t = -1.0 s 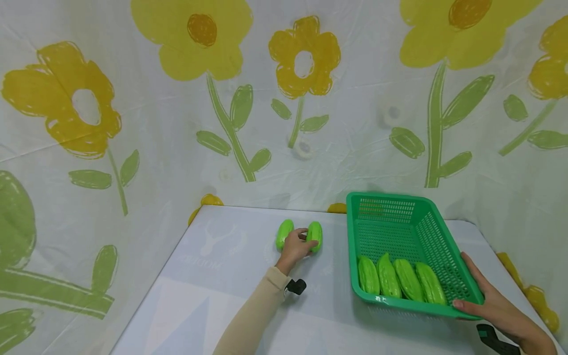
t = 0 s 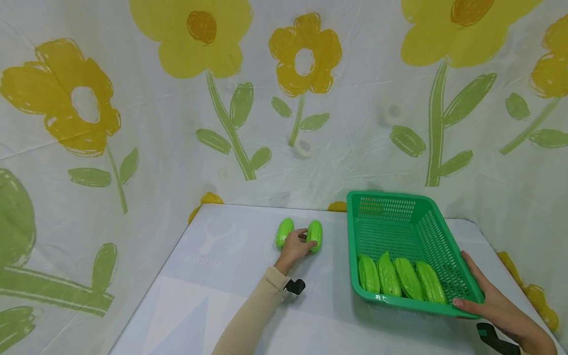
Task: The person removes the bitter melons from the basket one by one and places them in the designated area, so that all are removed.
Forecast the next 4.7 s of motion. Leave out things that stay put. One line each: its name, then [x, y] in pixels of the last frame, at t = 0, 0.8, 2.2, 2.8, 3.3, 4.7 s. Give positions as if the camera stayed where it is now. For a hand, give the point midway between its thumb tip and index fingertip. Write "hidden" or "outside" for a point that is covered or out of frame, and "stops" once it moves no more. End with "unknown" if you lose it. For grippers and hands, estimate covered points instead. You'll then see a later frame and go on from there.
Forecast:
left hand: [311, 237] [310, 233] [355, 207] [375, 210] [387, 219] [387, 251]

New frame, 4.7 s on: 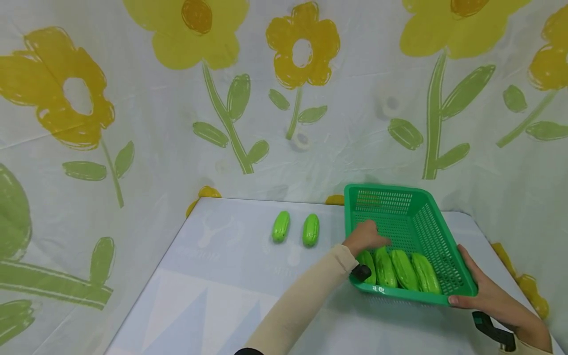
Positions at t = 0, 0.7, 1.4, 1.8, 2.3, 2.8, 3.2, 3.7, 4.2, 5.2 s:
green bitter melon with pointed tip: [385, 268] [385, 268] [386, 271] [387, 269] [387, 265] [387, 257] [389, 252] [390, 245] [386, 239] [366, 229]
left hand: [384, 244] [388, 259] [390, 265] [394, 263] [394, 251] [394, 245] [393, 240] [393, 234] [387, 228] [365, 218]

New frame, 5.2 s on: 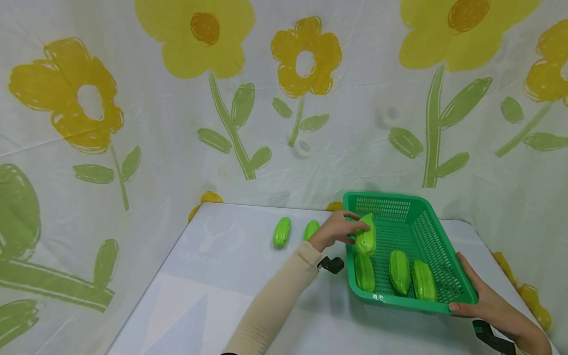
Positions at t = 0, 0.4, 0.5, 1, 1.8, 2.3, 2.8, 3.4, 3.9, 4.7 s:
green bitter melon with pointed tip: [366, 235] [352, 229] [349, 228] [334, 223] [301, 216] [288, 213] [276, 212] [266, 212] [263, 216] [259, 224]
left hand: [365, 224] [350, 219] [348, 218] [333, 212] [299, 206] [286, 204] [274, 203] [263, 204] [260, 208] [256, 216]

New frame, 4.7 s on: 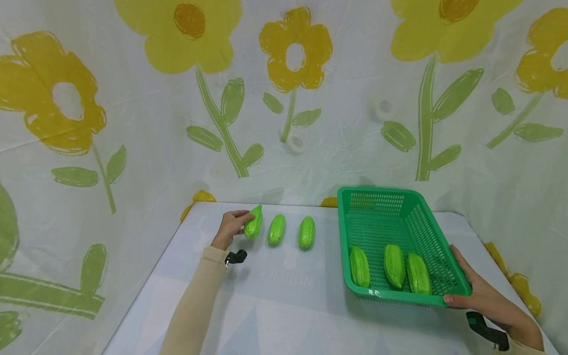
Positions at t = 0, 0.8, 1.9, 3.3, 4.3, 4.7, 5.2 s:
left hand: [250, 214] [250, 219] [249, 220] [256, 205] [303, 206] [323, 210] [347, 226]

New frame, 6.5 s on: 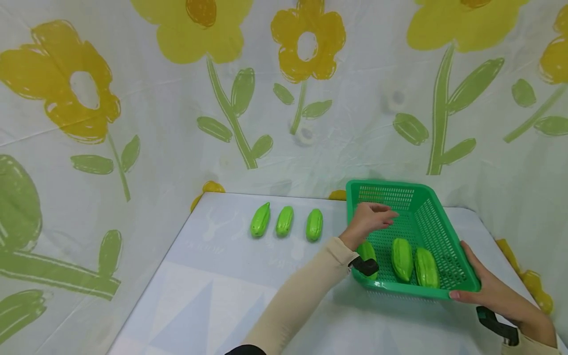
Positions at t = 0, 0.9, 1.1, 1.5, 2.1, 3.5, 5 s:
green bitter melon: [402, 259] [402, 259] [402, 259] [402, 259] [403, 261] [405, 252] [398, 229]
left hand: [396, 214] [396, 239] [394, 240] [399, 249] [399, 256] [402, 244] [394, 224]

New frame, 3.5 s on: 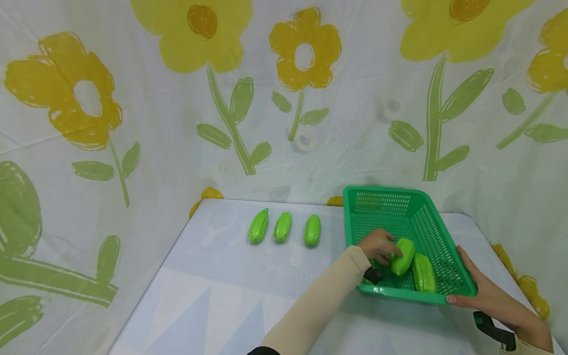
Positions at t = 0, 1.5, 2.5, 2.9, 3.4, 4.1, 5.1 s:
green bitter melon: [402, 256] [395, 234] [370, 222] [356, 218] [336, 217] [309, 222] [269, 234]
left hand: [399, 249] [390, 228] [363, 217] [349, 214] [330, 213] [302, 218] [260, 230]

